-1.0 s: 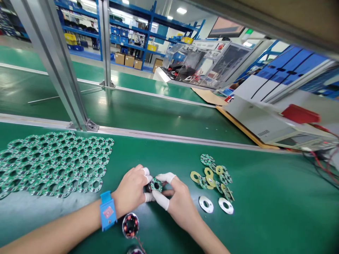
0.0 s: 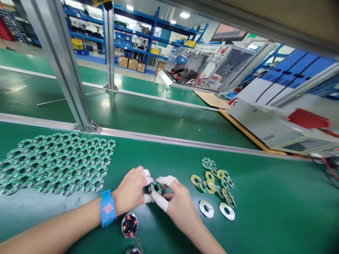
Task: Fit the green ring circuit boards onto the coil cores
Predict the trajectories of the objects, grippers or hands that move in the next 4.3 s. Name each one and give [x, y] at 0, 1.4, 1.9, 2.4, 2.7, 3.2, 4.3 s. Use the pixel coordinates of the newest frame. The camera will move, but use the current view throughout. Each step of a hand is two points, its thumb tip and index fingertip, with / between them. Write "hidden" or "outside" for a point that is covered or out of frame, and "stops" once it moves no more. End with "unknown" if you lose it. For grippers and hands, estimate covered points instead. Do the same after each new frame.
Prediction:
green ring circuit board: [156, 188] hidden hidden [154, 195] [155, 196] [154, 196] hidden

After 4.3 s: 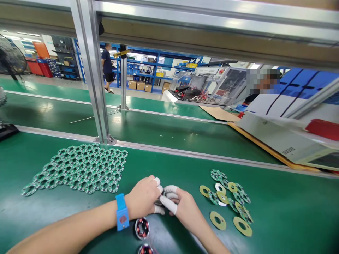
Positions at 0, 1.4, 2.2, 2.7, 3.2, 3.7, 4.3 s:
green ring circuit board: hidden hidden [186, 187] [186, 187] [182, 186] [177, 186] [177, 183]
left hand: [165, 214]/[157, 197] [150, 195]/[160, 180] [160, 189]/[158, 194] [159, 193]/[158, 194] [162, 193]/[159, 190] [162, 185]/[163, 181] [167, 210]/[161, 190]
right hand: [158, 198]/[160, 195] [170, 187]/[169, 192] [166, 192]/[165, 198] [164, 198]/[163, 195] [178, 186]/[175, 180] [179, 185]/[176, 181] [174, 191]/[172, 184]

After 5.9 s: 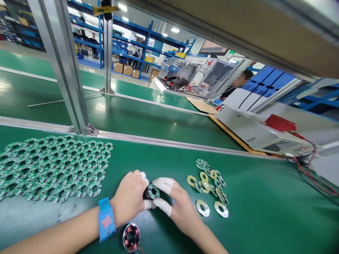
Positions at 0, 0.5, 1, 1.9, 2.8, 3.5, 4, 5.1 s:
black coil core with copper windings: [149, 194] [149, 194] [149, 195] [148, 194] [149, 196] [149, 197] [150, 197] [156, 200]
left hand: [157, 199]/[146, 190] [156, 201]/[145, 191] [156, 199]/[145, 192] [152, 201]/[146, 193] [149, 203]/[151, 188] [150, 203]/[149, 198] [150, 203]/[149, 199] [151, 200]/[151, 206]

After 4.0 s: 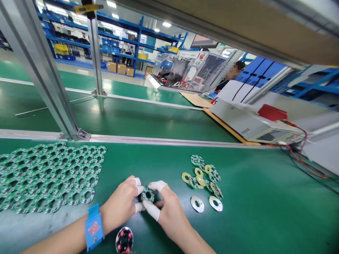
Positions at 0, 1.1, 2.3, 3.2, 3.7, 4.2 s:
green ring circuit board: [148, 195] [146, 195] [134, 199] [133, 201] [141, 201] hidden
black coil core with copper windings: [145, 198] [146, 203] [130, 201] [132, 201] [137, 203] hidden
left hand: [145, 204]/[144, 200] [144, 202]/[146, 207] [148, 207]/[151, 188] [152, 206]/[148, 193] [153, 209]/[149, 196] unknown
right hand: [148, 200]/[146, 191] [150, 203]/[147, 185] [154, 191]/[155, 186] [152, 188]/[152, 193] [152, 225]/[158, 233] outside/[118, 239]

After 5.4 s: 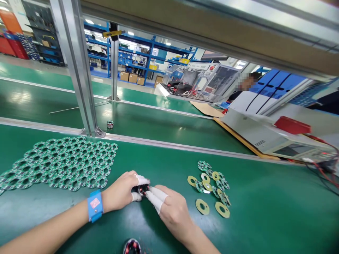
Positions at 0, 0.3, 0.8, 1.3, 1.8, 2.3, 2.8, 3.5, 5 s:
green ring circuit board: [192, 181] [192, 181] [185, 181] [158, 189] [152, 194] [153, 183] [147, 184] stops
left hand: [142, 198]/[149, 190] [143, 194]/[149, 191] [135, 182]/[144, 161] [154, 191]/[150, 202] [151, 191]/[148, 200] [148, 197]/[143, 185] [152, 195]/[142, 186] stops
right hand: [154, 199]/[145, 199] [144, 213]/[140, 212] [184, 183]/[181, 175] [159, 202]/[162, 183] [151, 204]/[151, 186] [153, 189]/[153, 181] [148, 191]/[147, 180] [148, 190]/[146, 179] [149, 190]/[144, 188]

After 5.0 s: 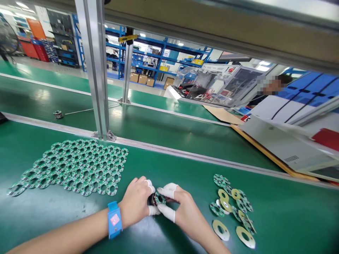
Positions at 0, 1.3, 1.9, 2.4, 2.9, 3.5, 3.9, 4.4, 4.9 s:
black coil core with copper windings: [154, 200] [155, 200] [155, 201] [154, 200] [159, 202] [162, 203] [155, 201] [157, 199] [140, 163]
green ring circuit board: [159, 198] [161, 198] [159, 198] [159, 198] [161, 197] [162, 196] [157, 197] [161, 197] [142, 161]
black coil core with copper windings: outside outside outside outside outside outside outside outside [161, 202]
left hand: [163, 209]/[152, 199] [160, 207]/[152, 199] [162, 216]/[153, 198] [162, 215]/[152, 199] [156, 209]/[160, 198] [158, 217]/[157, 217] [151, 195]/[160, 182] [163, 208]/[162, 194] [143, 133]/[142, 125]
right hand: [161, 204]/[155, 201] [161, 206]/[155, 195] [166, 195]/[164, 200] [163, 199]/[160, 193] [162, 209]/[158, 193] [167, 207]/[160, 191] [173, 240]/[168, 246] unknown

